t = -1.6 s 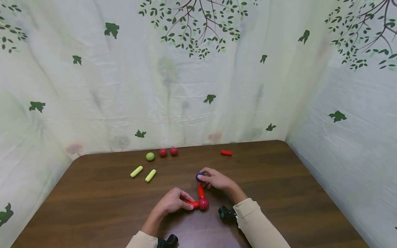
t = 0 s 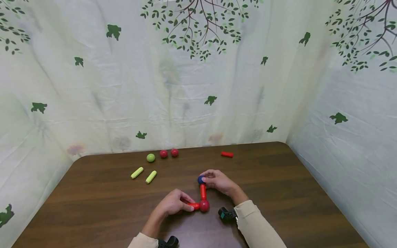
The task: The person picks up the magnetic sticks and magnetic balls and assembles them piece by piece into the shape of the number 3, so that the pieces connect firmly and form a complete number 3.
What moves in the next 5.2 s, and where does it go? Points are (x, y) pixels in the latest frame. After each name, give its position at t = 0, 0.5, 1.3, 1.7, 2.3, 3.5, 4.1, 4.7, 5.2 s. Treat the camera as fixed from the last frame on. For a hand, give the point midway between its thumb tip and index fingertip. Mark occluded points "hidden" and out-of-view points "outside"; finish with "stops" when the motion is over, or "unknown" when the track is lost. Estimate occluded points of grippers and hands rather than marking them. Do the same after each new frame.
red magnetic stick: (227, 154) (227, 154) (227, 154) (227, 154) hidden (225, 155) (219, 162) (211, 167) (204, 169)
right hand: (195, 178) (194, 178) (194, 180) (194, 179) (211, 160) (218, 156) (210, 158) (203, 162) (195, 164)

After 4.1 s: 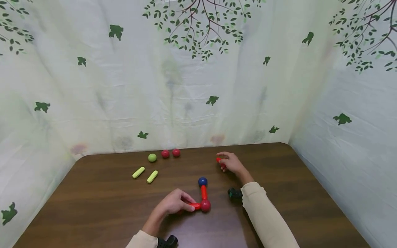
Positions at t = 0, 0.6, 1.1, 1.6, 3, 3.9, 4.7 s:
red magnetic stick: (221, 163) (213, 168) (206, 169) (202, 172) stops
right hand: (212, 158) (204, 163) (196, 165) (193, 168) (192, 169) (199, 161) (175, 151)

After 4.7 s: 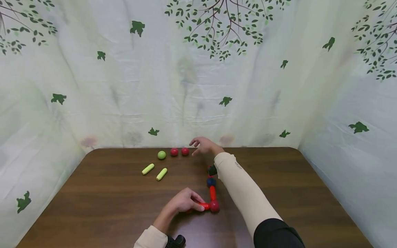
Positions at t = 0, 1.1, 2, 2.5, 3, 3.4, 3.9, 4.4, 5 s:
red magnetic ball: (185, 152) (192, 152) (209, 156) (210, 160) (210, 162) stops
right hand: (186, 149) (186, 154) (202, 155) (204, 158) (204, 161) stops

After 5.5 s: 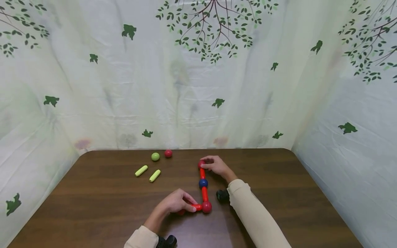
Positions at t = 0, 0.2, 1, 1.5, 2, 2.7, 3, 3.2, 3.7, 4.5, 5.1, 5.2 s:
left hand: (191, 208) (192, 208) (191, 207) (191, 208) (191, 208) (191, 208) (191, 208) (191, 208) (186, 200) (153, 175) stops
right hand: (195, 163) (198, 163) (196, 172) stops

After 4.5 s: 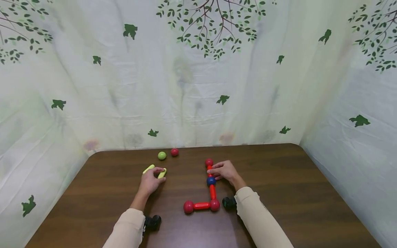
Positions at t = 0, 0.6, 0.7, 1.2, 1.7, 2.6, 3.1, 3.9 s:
light green magnetic stick: (162, 174) (165, 176) (166, 176) (171, 174) (185, 166) (196, 162) (199, 163) (199, 163)
left hand: (159, 174) (161, 176) (161, 176) (167, 175) (179, 167) (191, 162) (195, 163) (195, 164)

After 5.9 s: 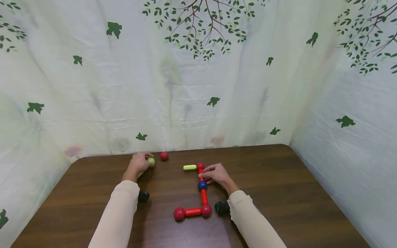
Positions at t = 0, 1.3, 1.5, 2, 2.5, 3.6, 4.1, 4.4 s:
light green magnetic ball: (151, 162) (168, 171) (169, 172) (171, 170) (176, 168) (179, 169) stops
left hand: (148, 161) (164, 171) (164, 171) (167, 171) (171, 168) (175, 169) (167, 166) (148, 164)

